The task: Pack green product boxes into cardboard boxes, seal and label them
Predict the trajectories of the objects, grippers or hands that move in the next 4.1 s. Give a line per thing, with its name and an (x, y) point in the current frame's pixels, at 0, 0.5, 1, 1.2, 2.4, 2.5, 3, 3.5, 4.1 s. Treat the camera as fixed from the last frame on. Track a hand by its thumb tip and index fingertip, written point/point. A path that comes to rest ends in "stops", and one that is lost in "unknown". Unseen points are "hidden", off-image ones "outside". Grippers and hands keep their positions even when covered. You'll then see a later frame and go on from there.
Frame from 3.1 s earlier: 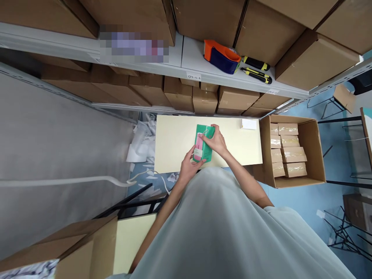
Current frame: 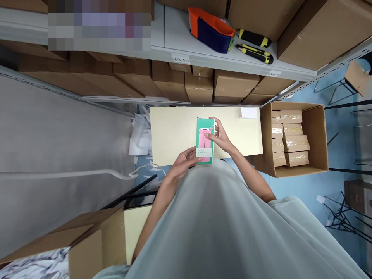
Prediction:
green product box with pink picture: (205, 141) (201, 141) (202, 140) (204, 143) (202, 146) (203, 147) (200, 147) (204, 149) (215, 143)
left hand: (203, 158)/(201, 148) (206, 154)/(198, 147) (203, 155)/(194, 146) (200, 161)/(199, 149) (202, 161)/(199, 150) (203, 163)/(201, 151) (201, 164)/(196, 149) (201, 164)/(195, 149) (211, 162)/(198, 142)
right hand: (203, 134)/(208, 119) (199, 134)/(206, 115) (199, 130)/(205, 120) (202, 132)/(207, 123) (200, 136)/(205, 126) (201, 139)/(205, 127) (202, 149)/(201, 134) (208, 156)/(206, 140) (221, 135)/(217, 122)

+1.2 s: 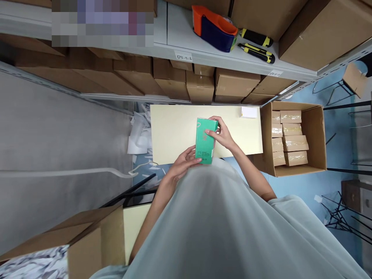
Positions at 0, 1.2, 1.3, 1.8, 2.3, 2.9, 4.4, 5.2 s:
green product box with pink picture: (206, 141) (204, 144) (205, 145) (202, 145) (206, 147) (217, 141) (187, 143) (160, 125)
left hand: (202, 158)/(200, 147) (204, 159)/(200, 149) (205, 161)/(203, 150) (203, 162)/(197, 147) (203, 163)/(196, 147) (213, 160)/(200, 140) (177, 157)/(185, 152) (160, 132)/(157, 132)
right hand: (205, 130)/(209, 121) (203, 134)/(208, 124) (203, 137)/(207, 125) (205, 147)/(204, 132) (211, 154)/(209, 138) (224, 133)/(219, 121) (190, 126)/(192, 122) (152, 114)/(159, 110)

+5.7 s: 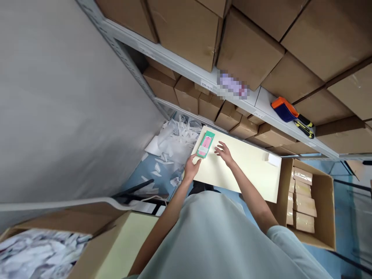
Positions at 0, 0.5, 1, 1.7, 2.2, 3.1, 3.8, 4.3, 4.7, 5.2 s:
brown cardboard box with white label: hidden hidden hidden hidden hidden hidden (217, 197) (234, 167) (238, 169) (240, 170)
left hand: (200, 159)/(197, 155) (171, 227)/(170, 225) outside unknown
right hand: (214, 147)/(218, 141) (201, 191)/(197, 178) outside unknown

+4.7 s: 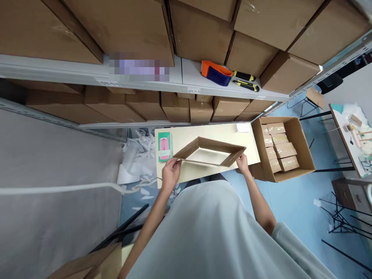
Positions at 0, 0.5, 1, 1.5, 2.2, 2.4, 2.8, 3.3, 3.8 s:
brown cardboard box with white label: (209, 153) (211, 153) (211, 151) (212, 150) (211, 150) (212, 148) stops
left hand: (180, 162)/(182, 161) (188, 154)/(185, 155) (193, 155)/(190, 157) (206, 157)/(201, 154) (199, 156)/(190, 146) (197, 154)/(192, 140) (197, 150)/(195, 147) (197, 147)/(192, 145) (197, 147)/(193, 145)
right hand: (235, 155)/(235, 155) (235, 151)/(235, 156) (233, 150)/(235, 153) (227, 151)/(226, 150) (228, 150)/(226, 145) (229, 147)/(229, 134) (229, 145)/(227, 142) (226, 143)/(228, 141) (226, 141)/(230, 140)

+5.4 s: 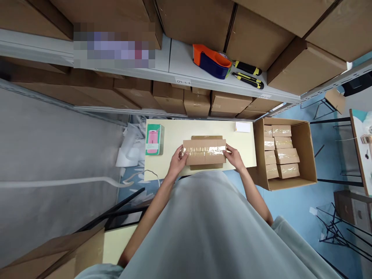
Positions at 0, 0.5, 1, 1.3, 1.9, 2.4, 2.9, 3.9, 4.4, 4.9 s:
orange and blue tape dispenser: (212, 61) (212, 61) (212, 61) (212, 61) (212, 61) (204, 58) (203, 79) (205, 147) (206, 155) (206, 157)
left hand: (188, 152)/(184, 146) (191, 149)/(186, 144) (195, 149)/(187, 144) (191, 147)/(182, 141) (193, 85)/(188, 73) (205, 65)/(205, 53) (202, 105)/(201, 100) (188, 150)/(185, 140) (189, 157)/(192, 148) (185, 162)/(189, 155)
right hand: (221, 151)/(222, 144) (223, 149)/(221, 144) (222, 148)/(221, 144) (224, 148)/(226, 141) (222, 95)/(225, 84) (213, 72)/(213, 64) (205, 91)/(204, 87) (204, 156)/(201, 151) (206, 165)/(207, 161) (208, 169)/(209, 164)

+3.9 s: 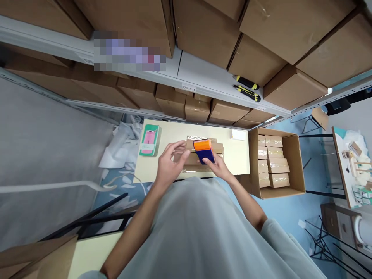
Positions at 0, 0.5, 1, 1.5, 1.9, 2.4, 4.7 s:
orange and blue tape dispenser: (204, 150) (205, 157) (205, 159) (201, 167) (199, 171) (204, 168) (209, 155)
left hand: (188, 151)/(185, 142) (190, 157)/(193, 150) (186, 161)/(190, 156) (184, 163)/(189, 153) (184, 166)/(184, 154) (176, 158)/(174, 150) (200, 164)/(188, 146)
right hand: (202, 159)/(200, 154) (204, 167)/(205, 164) (205, 172)/(206, 167) (202, 179)/(210, 176) (197, 180)/(204, 177) (201, 174)/(211, 175) (202, 161)/(214, 158)

